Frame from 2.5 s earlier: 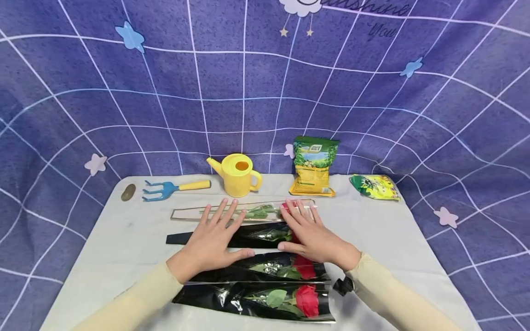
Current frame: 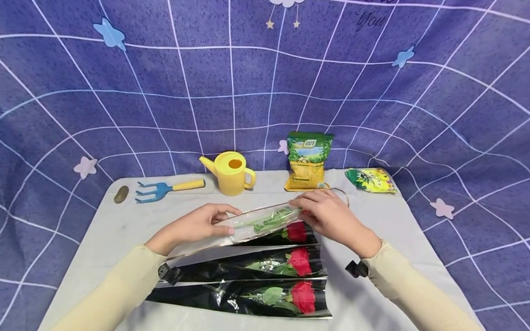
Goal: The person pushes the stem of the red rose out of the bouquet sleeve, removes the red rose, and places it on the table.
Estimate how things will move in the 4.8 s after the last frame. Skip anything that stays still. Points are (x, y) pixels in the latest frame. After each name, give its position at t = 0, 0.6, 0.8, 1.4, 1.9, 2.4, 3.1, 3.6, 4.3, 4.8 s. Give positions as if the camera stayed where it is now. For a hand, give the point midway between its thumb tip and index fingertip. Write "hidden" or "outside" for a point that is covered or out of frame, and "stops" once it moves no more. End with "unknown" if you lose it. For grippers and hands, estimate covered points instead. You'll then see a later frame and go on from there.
red rose with green stem: (273, 221) (282, 197) (284, 196) (286, 197) (292, 193) (300, 188) (296, 191) (299, 190) (304, 188) (310, 182)
white translucent bouquet sleeve: (253, 225) (268, 204) (270, 205) (275, 206) (273, 209) (287, 199) (281, 203) (284, 203) (285, 201) (287, 198)
left hand: (233, 222) (236, 211) (240, 217) (246, 224) (251, 220) (245, 214) (243, 216) (245, 225) stops
right hand: (289, 209) (279, 204) (278, 196) (283, 190) (267, 203) (289, 188) (307, 176) (288, 187) (282, 189) (293, 181)

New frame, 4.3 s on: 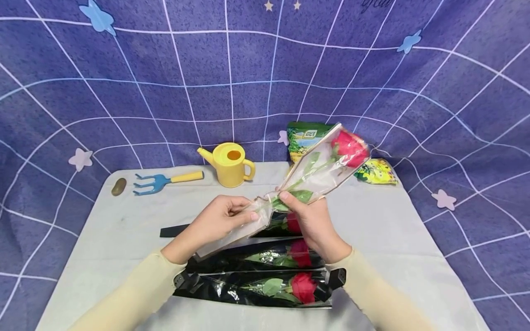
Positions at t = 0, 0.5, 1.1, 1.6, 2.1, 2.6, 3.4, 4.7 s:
red rose with green stem: (305, 181) (310, 174) (315, 173) (313, 171) (314, 170) (312, 167) (321, 170) (330, 164)
white translucent bouquet sleeve: (285, 194) (287, 192) (294, 191) (297, 185) (295, 186) (286, 191) (293, 190) (289, 193)
right hand: (282, 182) (293, 173) (282, 193) (280, 182) (285, 177) (269, 189) (280, 184) (286, 181)

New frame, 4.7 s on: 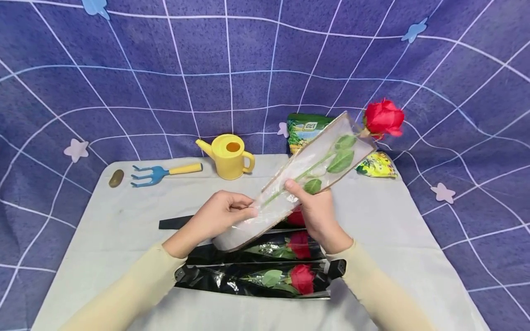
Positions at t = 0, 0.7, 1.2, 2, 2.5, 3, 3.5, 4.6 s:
red rose with green stem: (331, 157) (324, 162) (318, 168) (325, 162) (331, 162) (329, 168) (317, 182) (379, 182)
white translucent bouquet sleeve: (289, 187) (285, 186) (282, 191) (279, 192) (269, 199) (264, 202) (256, 210) (253, 225)
left hand: (253, 210) (254, 209) (255, 211) (256, 206) (255, 206) (244, 208) (243, 214) (233, 228)
right hand: (286, 174) (295, 170) (298, 169) (283, 178) (287, 174) (300, 187) (336, 176) (394, 170)

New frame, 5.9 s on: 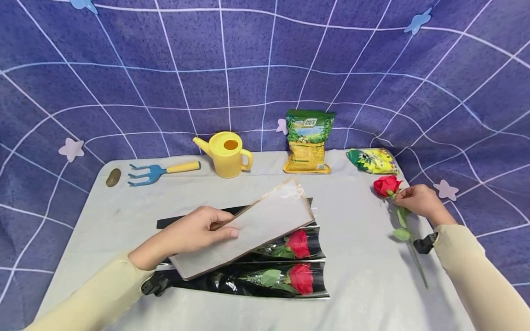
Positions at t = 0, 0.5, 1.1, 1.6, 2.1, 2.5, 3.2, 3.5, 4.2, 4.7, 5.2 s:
white translucent bouquet sleeve: (248, 229) (249, 229) (253, 208) (243, 184) (243, 186) (243, 192) (245, 196) (237, 196) stops
red rose with green stem: (270, 222) (270, 222) (270, 222) (270, 222) (270, 222) (270, 222) (270, 222) (270, 222) (259, 215) (260, 217) (256, 211)
black bouquet sleeve: (231, 212) (231, 212) (231, 212) (231, 212) (231, 212) (231, 212) (231, 212) (231, 212) (240, 217) (241, 218) (235, 209)
left hand: (225, 236) (229, 238) (217, 221) (176, 190) (182, 184) (183, 187) (192, 191) (216, 208) (225, 219) (225, 218) (224, 210)
right hand: (391, 202) (374, 187) (303, 188) (298, 179) (297, 189) (300, 200) (301, 190) (279, 206) (271, 216) (272, 218) (278, 209)

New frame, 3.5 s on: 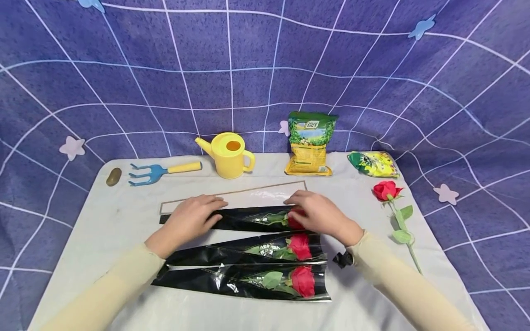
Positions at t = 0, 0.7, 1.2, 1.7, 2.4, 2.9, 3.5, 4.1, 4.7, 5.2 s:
red rose with green stem: (267, 220) (269, 217) (270, 218) (270, 211) (282, 202) (288, 192) (313, 183) (312, 174) (313, 174) (328, 175)
black bouquet sleeve: (243, 220) (244, 218) (244, 219) (239, 210) (253, 206) (257, 197) (276, 192) (279, 187) (277, 190) (289, 185)
left hand: (218, 209) (227, 220) (227, 219) (226, 211) (234, 207) (233, 199) (247, 201) (250, 206) stops
right hand: (282, 208) (273, 218) (274, 220) (281, 210) (299, 192) (295, 196) (298, 180) (289, 180) (278, 191) (291, 185)

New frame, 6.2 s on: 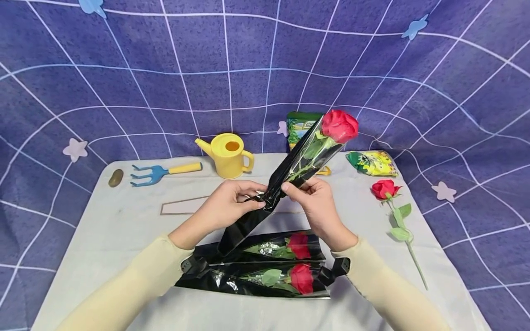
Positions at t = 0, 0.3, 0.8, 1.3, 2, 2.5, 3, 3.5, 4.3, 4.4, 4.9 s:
red rose with green stem: (305, 163) (310, 168) (315, 164) (309, 165) (307, 161) (309, 161) (313, 165) (318, 167) (317, 161) (317, 161) (315, 166)
left hand: (261, 197) (261, 195) (248, 194) (252, 200) (260, 193) (265, 190) (259, 196) (252, 200) (253, 194) stops
right hand: (283, 185) (282, 187) (296, 178) (296, 181) (301, 172) (286, 178) (287, 188) (288, 182) (308, 174) (308, 175) (307, 170)

